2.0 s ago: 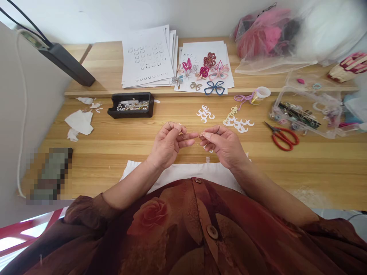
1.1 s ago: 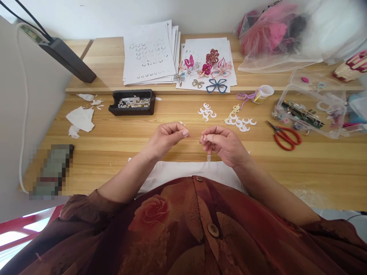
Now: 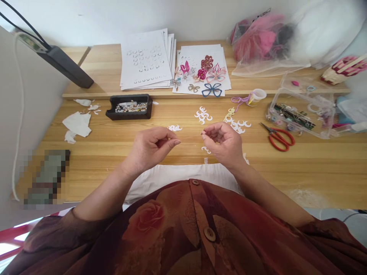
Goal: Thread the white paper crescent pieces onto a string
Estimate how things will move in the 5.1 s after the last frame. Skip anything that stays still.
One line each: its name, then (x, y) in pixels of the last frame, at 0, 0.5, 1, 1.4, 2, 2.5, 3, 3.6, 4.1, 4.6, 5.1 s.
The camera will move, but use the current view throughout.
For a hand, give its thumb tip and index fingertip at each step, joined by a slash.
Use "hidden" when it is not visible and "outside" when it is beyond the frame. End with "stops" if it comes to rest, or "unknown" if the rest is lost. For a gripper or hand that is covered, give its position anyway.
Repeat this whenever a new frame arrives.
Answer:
small pink thread bobbin: (204, 134) (210, 129) (215, 123) (212, 125) (221, 124) (220, 128) (215, 138) (218, 130) (224, 142) (227, 147) (222, 144)
thin yellow thread: (192, 139) (193, 138) (191, 136) (184, 139) (185, 143) (185, 147) (171, 144) (171, 143) (162, 144) (158, 145) (158, 145)
left hand: (180, 141)/(176, 144) (178, 144)/(175, 144) (173, 147)/(173, 146) (162, 151)/(162, 154) (153, 157)/(157, 157) (151, 162)/(156, 162) (131, 148)/(132, 149) (126, 152)/(125, 152) (104, 145)/(101, 144) (101, 142)/(95, 143) (104, 144)/(97, 146)
right hand: (202, 136)/(205, 131) (207, 131)/(212, 126) (213, 126)/(217, 119) (211, 130)/(216, 123) (220, 132)/(226, 123) (218, 132)/(224, 125) (212, 140)/(216, 136) (219, 131)/(223, 125) (225, 143)/(221, 140) (227, 145)/(225, 145) (223, 144)/(222, 141)

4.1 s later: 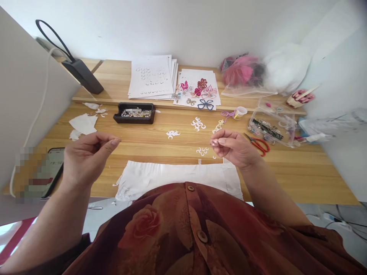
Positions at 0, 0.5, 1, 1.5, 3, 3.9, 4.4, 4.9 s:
left hand: (118, 141)/(115, 139) (116, 138)/(109, 139) (117, 140)/(109, 142) (130, 150)/(126, 149) (101, 141)/(95, 146) unknown

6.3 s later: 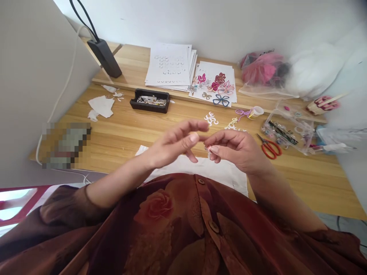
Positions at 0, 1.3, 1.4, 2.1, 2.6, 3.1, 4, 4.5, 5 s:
small pink thread bobbin: (210, 149) (208, 143) (209, 143) (204, 147) (205, 142) (206, 145) (205, 149) (206, 150) (209, 152)
thin yellow thread: hidden (204, 141) (206, 145) (201, 147) (202, 145) (203, 146) (200, 145) (202, 148) (199, 149)
left hand: (202, 138)/(207, 130) (204, 142)/(202, 141) (206, 147)/(203, 143) (202, 150)/(201, 145) (202, 148)/(198, 149) (206, 148)/(201, 146) (197, 145)/(192, 145) (203, 146)/(196, 149) (198, 146)/(188, 149)
right hand: (208, 150)/(206, 145) (207, 148)/(209, 143) (207, 148)/(210, 143) (201, 152)/(206, 146) (201, 145)/(208, 142) (203, 149)/(209, 146) (203, 152)/(207, 147) (205, 155)/(207, 145) (210, 154)/(205, 150)

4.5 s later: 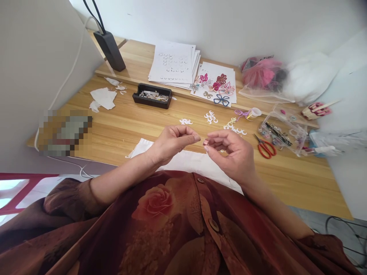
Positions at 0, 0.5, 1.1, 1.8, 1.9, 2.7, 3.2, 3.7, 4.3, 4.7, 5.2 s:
small pink thread bobbin: (206, 143) (209, 144) (209, 145) (207, 148) (207, 149) (206, 150) (209, 146) (216, 148) (234, 133) (244, 130) (259, 130)
thin yellow thread: (202, 141) (200, 141) (206, 143) (204, 148) (204, 148) (203, 151) (202, 147) (203, 144) (206, 137) (205, 136) (206, 133)
left hand: (204, 138)/(197, 141) (199, 138)/(189, 140) (210, 143)/(206, 143) (201, 148)/(201, 150) (202, 148)/(201, 150) (206, 149)/(198, 151) (203, 145)/(194, 148) (197, 143)/(191, 144) (185, 140)/(178, 142) (174, 139)/(168, 141) (161, 134)/(155, 136)
right hand: (205, 148)/(208, 138) (210, 147)/(206, 141) (209, 148)/(212, 143) (205, 152)/(211, 150) (204, 153)/(210, 151) (202, 152)/(207, 150) (213, 145)/(213, 142) (217, 144)/(215, 144) (236, 132)/(234, 128) (248, 129)/(245, 125) (263, 126)/(259, 125)

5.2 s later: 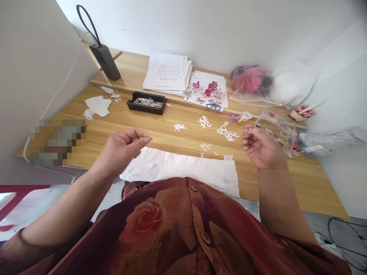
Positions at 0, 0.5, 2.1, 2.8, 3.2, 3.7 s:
small pink thread bobbin: (248, 132) (272, 129) (242, 144) (236, 145) (237, 147) (249, 144)
thin yellow thread: (198, 137) hidden (182, 144) (231, 144) stops
left hand: (153, 139)/(148, 141) (147, 134)/(145, 135) (202, 105)/(209, 88) (230, 145)/(229, 145) (228, 146)/(224, 147) (216, 140)/(211, 143)
right hand: (251, 128)/(248, 127) (274, 126)/(276, 124) (244, 144)/(241, 138) (239, 144)/(240, 143) (237, 150)/(238, 142) (251, 144)/(249, 141)

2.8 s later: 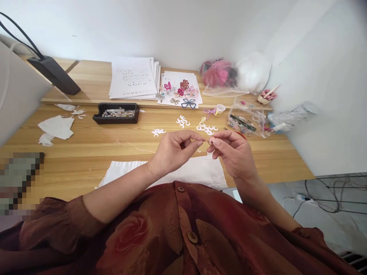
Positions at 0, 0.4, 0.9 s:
small pink thread bobbin: (210, 141) (212, 143) (223, 136)
left hand: (204, 143)/(205, 142) (203, 144)/(201, 145) (192, 140)/(188, 144)
right hand: (212, 140)/(214, 138) (212, 146)/(212, 138) (224, 137)/(223, 134)

